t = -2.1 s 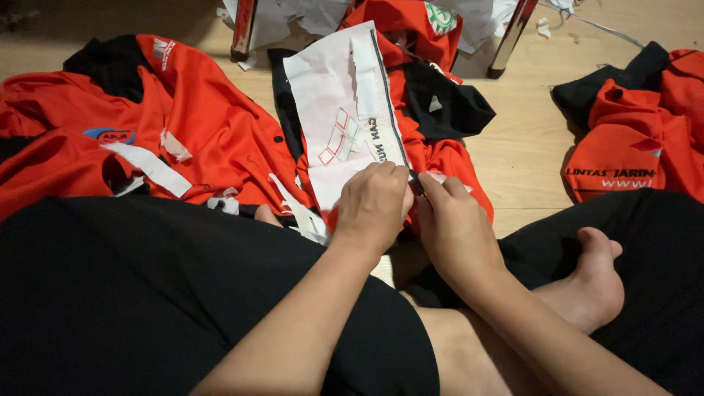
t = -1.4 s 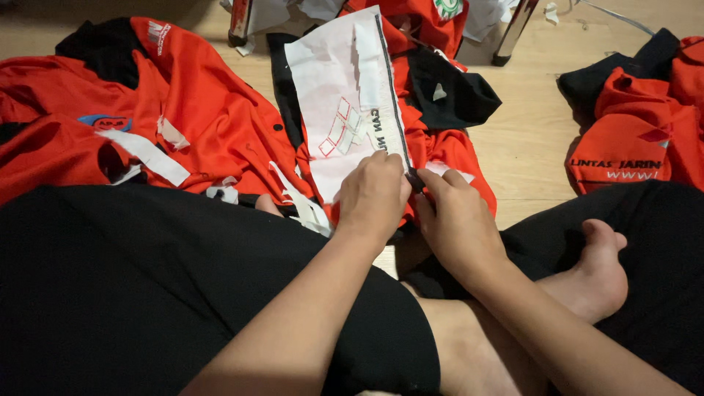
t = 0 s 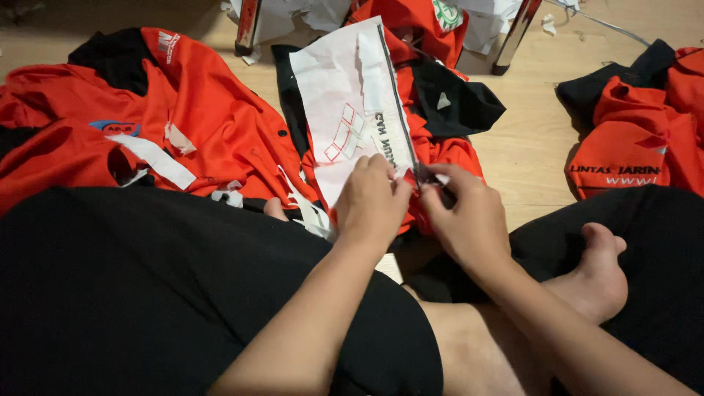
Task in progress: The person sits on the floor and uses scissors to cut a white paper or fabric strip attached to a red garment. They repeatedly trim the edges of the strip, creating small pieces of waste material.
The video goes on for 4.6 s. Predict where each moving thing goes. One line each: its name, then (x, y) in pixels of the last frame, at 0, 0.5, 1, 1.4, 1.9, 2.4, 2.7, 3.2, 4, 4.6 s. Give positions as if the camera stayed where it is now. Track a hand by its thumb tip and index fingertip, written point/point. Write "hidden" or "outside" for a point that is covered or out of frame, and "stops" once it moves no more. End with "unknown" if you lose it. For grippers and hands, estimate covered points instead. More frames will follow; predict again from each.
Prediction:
black thread-snip scissors: (431, 183) (438, 180) (434, 172) (399, 165) (395, 163) (392, 167) (385, 167) (383, 167) (383, 168) (392, 183)
white embroidery backing sheet: (352, 107) (354, 106) (354, 107) (350, 111) (349, 108) (350, 109) (348, 109) (349, 113) (353, 118) (358, 120)
red and black shirt: (427, 125) (427, 124) (425, 125) (419, 128) (415, 125) (414, 127) (412, 127) (411, 129) (412, 131) (418, 132)
left hand: (398, 181)/(390, 181) (410, 180)/(397, 172) (387, 183)/(387, 195) (385, 187)/(389, 204) (382, 188)/(388, 204) (381, 191)/(388, 201) (376, 187)/(387, 197) (382, 194)/(385, 197) stops
right hand: (424, 191)/(426, 170) (415, 186)/(421, 195) (418, 172)/(422, 162) (413, 170)/(398, 158) (410, 170)/(398, 163) (406, 179)/(387, 182) (407, 178)/(387, 183) (402, 180)/(388, 185) (404, 192)/(394, 197) (410, 209)/(397, 206)

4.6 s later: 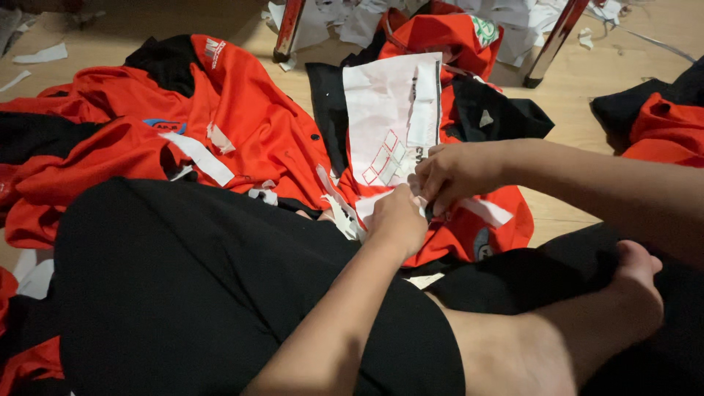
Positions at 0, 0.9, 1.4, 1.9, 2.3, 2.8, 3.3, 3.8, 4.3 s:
black thread-snip scissors: (420, 189) (468, 186) (490, 149) (498, 154) (516, 137) (480, 231) (479, 225) (467, 223) (467, 213)
white embroidery backing sheet: (393, 126) (400, 124) (406, 114) (410, 117) (405, 119) stops
left hand: (413, 200)/(413, 206) (441, 223)/(439, 188) (438, 196)/(390, 181) (481, 171)/(452, 181) (439, 174)/(410, 164) (454, 171)/(421, 161) (446, 181)/(412, 165) (457, 187)/(407, 172) (452, 188)/(427, 167)
right hand: (437, 216)/(425, 212) (445, 195)/(455, 193) (476, 150)/(472, 153) (480, 145)/(474, 163) (515, 136)/(508, 130) (470, 200)/(459, 227) (472, 199)/(465, 222) (461, 188)/(449, 215) (456, 182)/(446, 207)

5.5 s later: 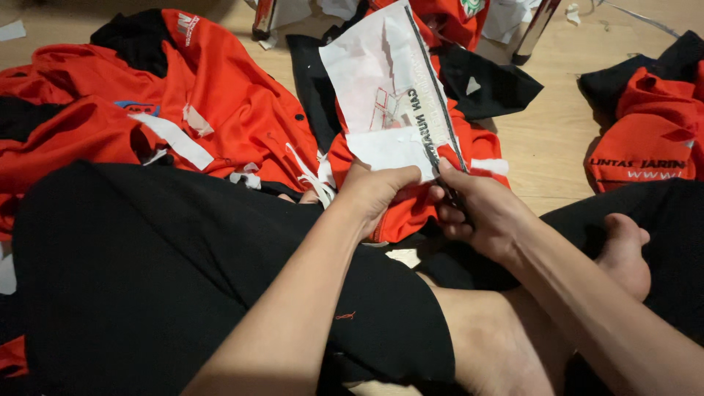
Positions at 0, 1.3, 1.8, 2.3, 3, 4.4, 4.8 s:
black thread-snip scissors: (451, 194) (469, 181) (454, 173) (449, 166) (439, 162) (445, 170) (442, 171)
left hand: (437, 169)/(418, 146) (429, 132)/(396, 139) (423, 131)/(387, 126) (412, 130)/(368, 139) (416, 145)/(397, 123) (417, 159)/(381, 149) (411, 145)/(380, 141)
right hand: (441, 159)/(436, 187) (452, 151)/(444, 180) (433, 145)/(430, 174) (436, 139)/(431, 170) (431, 131)/(427, 160) (435, 150)/(432, 174) (435, 140)/(428, 174)

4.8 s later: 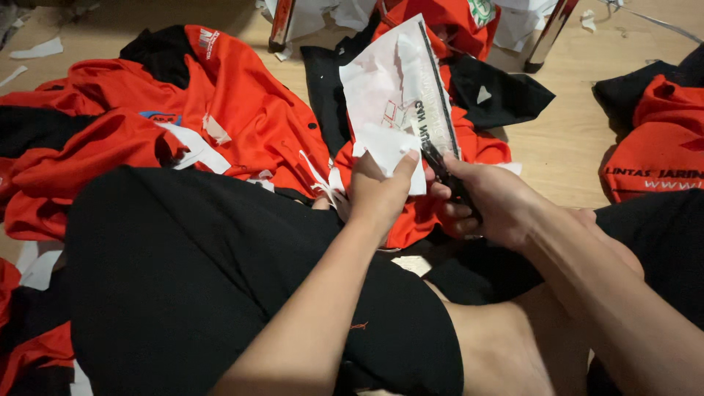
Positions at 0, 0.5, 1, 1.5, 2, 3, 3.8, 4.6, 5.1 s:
black thread-snip scissors: (449, 179) (443, 173) (440, 172) (455, 194) (477, 167) (490, 174) (470, 170) (450, 161) (448, 167)
red and black shirt: (445, 125) (442, 126) (443, 126) (442, 125) (442, 127) (450, 129) stops
left hand: (418, 154)/(389, 150) (414, 156)/(386, 161) (420, 152)/(391, 152) (403, 174)/(398, 154) (398, 169)/(402, 146) (332, 154)/(320, 131) (444, 156)/(438, 162) (429, 145)/(422, 140) (435, 140)/(422, 135)
right hand: (442, 149)/(435, 183) (429, 149)/(428, 172) (429, 152)/(422, 173) (427, 161)/(441, 199) (427, 167)/(466, 158) (458, 183)/(465, 189) (461, 176)/(471, 151) (452, 180)/(452, 157) (442, 177)/(444, 172)

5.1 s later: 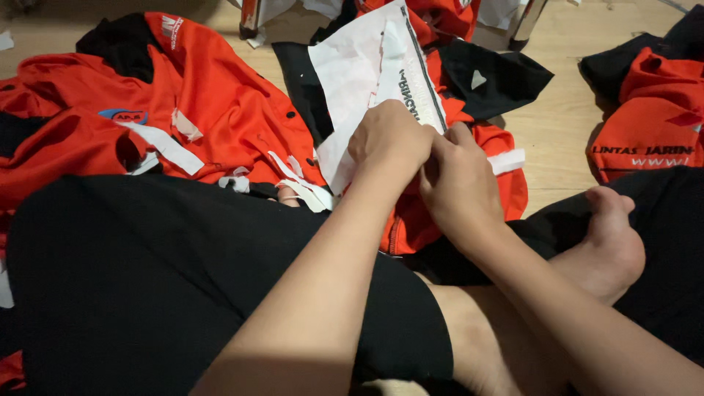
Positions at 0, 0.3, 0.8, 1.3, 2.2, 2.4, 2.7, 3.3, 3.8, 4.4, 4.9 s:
black thread-snip scissors: (431, 154) (433, 153) (437, 152) (450, 152) (448, 158) (448, 158) (421, 163) (375, 158) (370, 153) (350, 139) (342, 132)
white embroidery backing sheet: (372, 79) (373, 80) (381, 91) (387, 89) (393, 86) (391, 86) (390, 86) (385, 93) (383, 91) (381, 93) (377, 93)
left hand: (416, 127)/(403, 122) (415, 136)/(400, 130) (375, 163)/(367, 150) (402, 154)/(345, 156) (382, 130)/(372, 157) (381, 138)/(365, 148) (355, 140)/(363, 150) (348, 134)/(359, 157) (343, 133)/(353, 155) (337, 138)/(351, 157) (346, 133)/(358, 162)
right hand: (426, 165)/(428, 160) (423, 167)/(427, 162) (421, 165)/(450, 133) (443, 157)/(457, 133) (426, 163)/(451, 142) (425, 165)/(451, 143) (408, 169)/(409, 142) (373, 181)/(369, 150) (373, 175)/(365, 146) (357, 165)/(355, 159) (356, 164)/(360, 162)

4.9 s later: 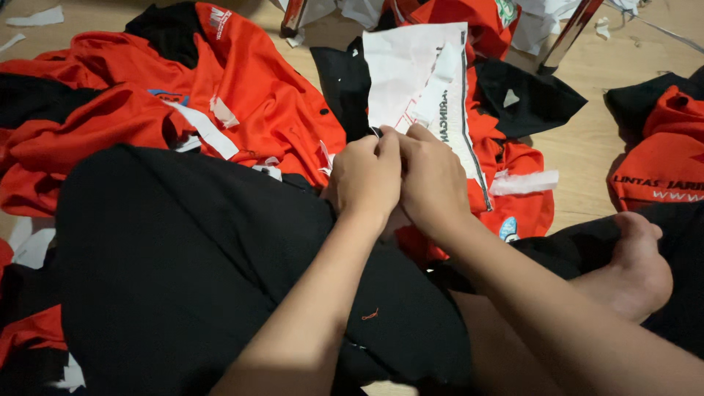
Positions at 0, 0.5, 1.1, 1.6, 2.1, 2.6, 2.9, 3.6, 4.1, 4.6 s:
black thread-snip scissors: (380, 133) (471, 171) (477, 172) (474, 177) (430, 178) (423, 176) (425, 176) (427, 176) (409, 145) (394, 166)
white embroidery backing sheet: (421, 99) (426, 89) (428, 100) (430, 97) (427, 100) (423, 101) (424, 101) (421, 102) (410, 92) (407, 95)
left hand: (387, 133)/(392, 163) (424, 155)/(417, 117) (413, 170)/(409, 159) (415, 175)/(417, 157) (409, 164)/(409, 167) (411, 166)/(408, 172) (410, 172)/(403, 161) (390, 162)/(397, 170) (384, 164)/(386, 171) (378, 160)/(381, 168)
right hand: (390, 165)/(392, 164) (458, 165)/(462, 161) (462, 169)/(472, 164) (456, 176)/(461, 168) (432, 195)/(425, 172) (428, 190)/(419, 173) (427, 193)/(424, 172) (426, 195)/(424, 170) (425, 148)/(408, 138) (400, 172)/(395, 166)

